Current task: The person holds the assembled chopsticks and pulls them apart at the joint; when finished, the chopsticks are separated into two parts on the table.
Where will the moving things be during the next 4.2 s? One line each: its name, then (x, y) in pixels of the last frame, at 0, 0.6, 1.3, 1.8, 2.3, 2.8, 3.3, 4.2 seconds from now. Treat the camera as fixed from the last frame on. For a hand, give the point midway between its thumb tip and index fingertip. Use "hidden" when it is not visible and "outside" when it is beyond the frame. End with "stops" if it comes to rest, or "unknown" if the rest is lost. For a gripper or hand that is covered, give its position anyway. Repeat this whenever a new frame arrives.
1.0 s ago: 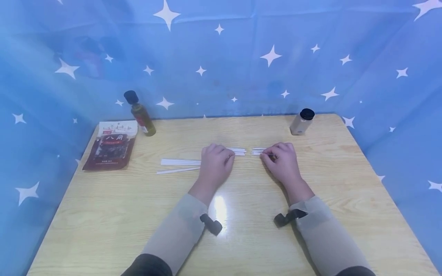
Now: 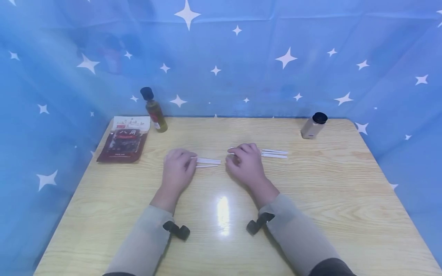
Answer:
white two-part chopstick: (200, 159) (200, 159) (191, 158) (192, 157) (199, 160) (218, 164) (241, 164) (263, 161)
left hand: (202, 157) (190, 154) (193, 156) (197, 157) (201, 161) (220, 165) (241, 165) (263, 162)
right hand: (233, 155) (209, 159) (207, 161) (210, 158) (214, 162) (231, 166) (253, 166) (272, 163)

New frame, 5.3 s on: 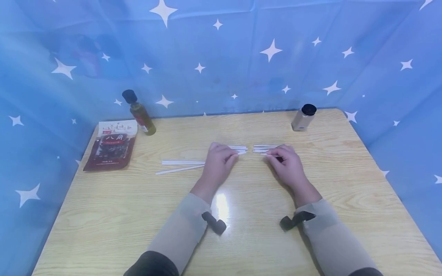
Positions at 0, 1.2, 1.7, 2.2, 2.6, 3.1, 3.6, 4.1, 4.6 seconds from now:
white two-part chopstick: (187, 163) (187, 163) (187, 163) (187, 163) (187, 163) (187, 163) (187, 163) (170, 163) (172, 167)
left hand: (247, 156) (248, 156) (249, 154) (247, 157) (233, 160) (210, 163) (182, 162) (184, 162) (186, 164)
right hand: (269, 156) (266, 156) (267, 155) (266, 154) (256, 155) (231, 158) (208, 161) (198, 160) (197, 164)

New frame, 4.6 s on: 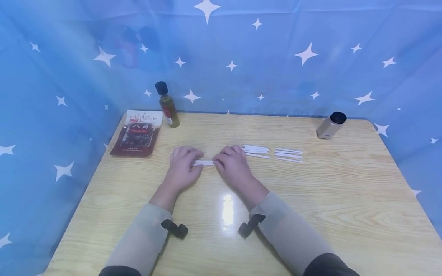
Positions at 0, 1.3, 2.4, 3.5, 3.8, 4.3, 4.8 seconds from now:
white two-part chopstick: (205, 162) (209, 158) (240, 160) (273, 162) (274, 163) (274, 165) (261, 158)
white two-part chopstick: (205, 163) (214, 166) stops
left hand: (208, 160) (208, 158) (239, 160) (271, 162) (272, 163) (273, 164) (267, 161)
right hand: (219, 161) (221, 161) (255, 161) (286, 163) (286, 164) (286, 167) (292, 163)

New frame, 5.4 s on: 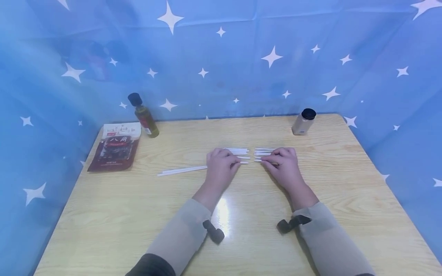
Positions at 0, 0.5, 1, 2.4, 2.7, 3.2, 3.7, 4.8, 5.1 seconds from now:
left hand: (247, 162) (249, 160) (250, 158) (243, 156) (230, 158) (210, 163) (189, 168) stops
right hand: (269, 161) (269, 159) (268, 159) (245, 159) (238, 161) (224, 164) (211, 164) stops

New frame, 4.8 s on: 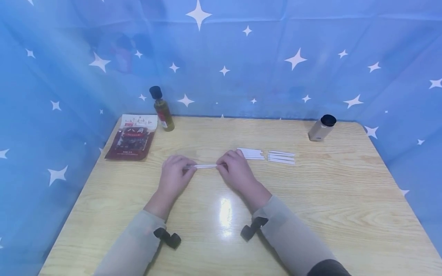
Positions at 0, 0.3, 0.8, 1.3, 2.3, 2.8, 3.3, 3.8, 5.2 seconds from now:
white two-part chopstick: (204, 166) (204, 164) (205, 163) (211, 167) (233, 166) (253, 165) (268, 163) (267, 162) (253, 160)
left hand: (201, 167) (202, 166) (201, 164) (207, 168) (229, 167) (249, 164) (264, 163) (262, 162) (259, 161)
right hand: (222, 165) (223, 163) (224, 163) (226, 167) (249, 167) (268, 166) (283, 165) (282, 165) (288, 164)

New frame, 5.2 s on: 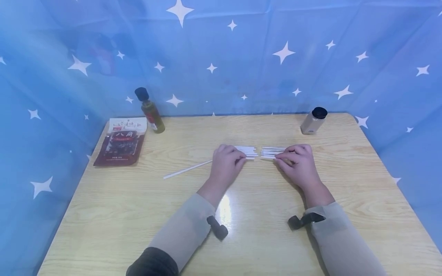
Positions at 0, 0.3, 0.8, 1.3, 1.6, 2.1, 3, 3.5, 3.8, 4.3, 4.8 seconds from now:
white two-part chopstick: (189, 169) (189, 169) (189, 169) (189, 169) (189, 169) (189, 169) (189, 169) (187, 172) (187, 172) (196, 169) (206, 171)
left hand: (252, 158) (251, 158) (252, 157) (253, 156) (248, 157) (232, 159) (185, 171) (192, 172) (196, 171) (205, 169) (212, 168)
right hand: (281, 160) (282, 160) (282, 158) (277, 154) (268, 151) (252, 150) (219, 162) (209, 170) (209, 170) (214, 168) (222, 167)

